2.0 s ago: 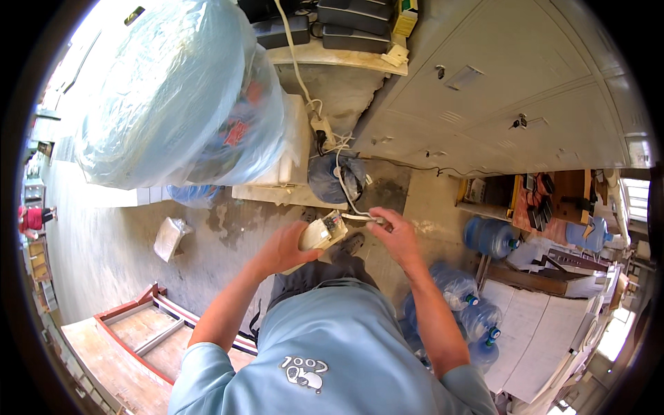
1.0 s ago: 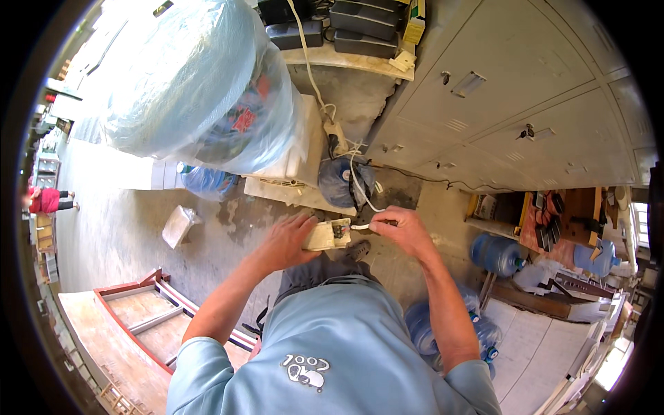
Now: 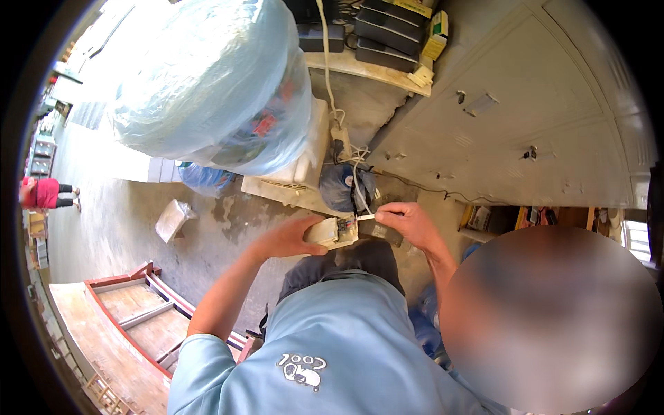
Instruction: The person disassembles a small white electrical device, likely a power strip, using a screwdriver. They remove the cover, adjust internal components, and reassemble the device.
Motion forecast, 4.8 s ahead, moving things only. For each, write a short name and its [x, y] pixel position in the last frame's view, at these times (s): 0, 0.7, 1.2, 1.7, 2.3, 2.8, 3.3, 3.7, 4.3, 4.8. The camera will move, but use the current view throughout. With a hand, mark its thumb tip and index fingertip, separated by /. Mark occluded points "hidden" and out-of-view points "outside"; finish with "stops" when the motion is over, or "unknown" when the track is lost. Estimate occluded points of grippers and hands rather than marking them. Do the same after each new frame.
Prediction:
cream power strip with white cord: [331, 231] [328, 203] [323, 201] [313, 197] [305, 203] [304, 202] [306, 206] [306, 209] [302, 215] [300, 220]
left hand: [323, 252]/[325, 220] [313, 227]/[335, 218] [281, 211]/[315, 176] [276, 194]/[296, 178] [274, 200]/[296, 184] [274, 197]/[298, 183] [277, 200]/[299, 185] [276, 204]/[298, 188] [286, 211]/[295, 195] [279, 228]/[295, 195]
right hand: [379, 215]/[378, 216] [394, 191]/[392, 193] [402, 200]/[397, 202] [384, 180]/[385, 190] [372, 166]/[375, 177] [377, 163]/[380, 175] [375, 165]/[380, 177] [377, 170]/[382, 180] [379, 187]/[383, 195] [383, 201]/[383, 199]

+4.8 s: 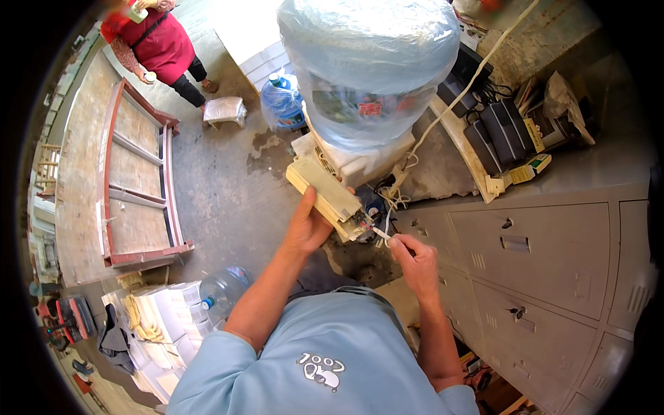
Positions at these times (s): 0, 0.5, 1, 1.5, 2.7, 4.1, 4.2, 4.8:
left hand: [308, 185]/[338, 177] [310, 180]/[333, 176] [316, 179]/[338, 183] [309, 180]/[327, 177] [299, 174]/[326, 176] [299, 178]/[332, 184] [302, 179]/[333, 184] [305, 179]/[333, 183]
right hand: [392, 241]/[392, 241] [392, 234]/[394, 234] [399, 220]/[397, 224] [394, 220]/[392, 227] [369, 236]/[373, 256] [346, 258]/[356, 263] [346, 257]/[356, 262] [362, 243]/[369, 262]

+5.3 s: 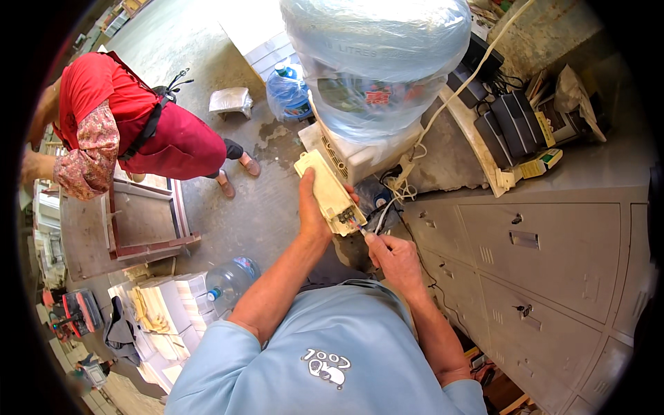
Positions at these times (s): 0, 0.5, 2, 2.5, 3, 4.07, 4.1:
cream power strip with white cord: [329, 192] [329, 190] [434, 232] [421, 212] [414, 211] [395, 229] [394, 227]
left hand: [309, 170]/[338, 178] [310, 167]/[338, 176] [429, 258]/[430, 219] [429, 231]/[408, 207] [424, 225]/[399, 203] [393, 220]/[381, 206] [392, 215]/[380, 204]
right hand: [370, 235]/[376, 257] [372, 234]/[377, 256] [445, 239]/[447, 208] [445, 205]/[445, 189] [437, 199]/[435, 187] [414, 218]/[424, 203] [419, 219]/[429, 204]

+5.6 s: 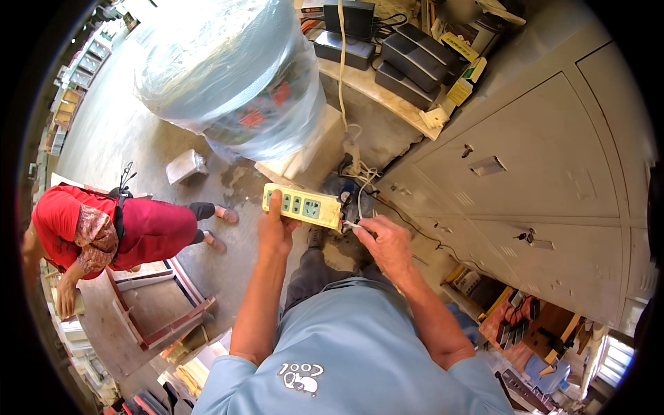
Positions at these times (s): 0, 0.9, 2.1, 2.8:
cream power strip with white cord: [302, 206] [303, 207] [287, 221] [280, 223]
left hand: [274, 191]/[287, 196] [276, 194]/[288, 199] [262, 202]/[283, 196] [243, 205]/[281, 196]
right hand: [357, 232]/[361, 225] [361, 228]/[365, 225] [343, 242]/[346, 236] [340, 259]/[344, 252]

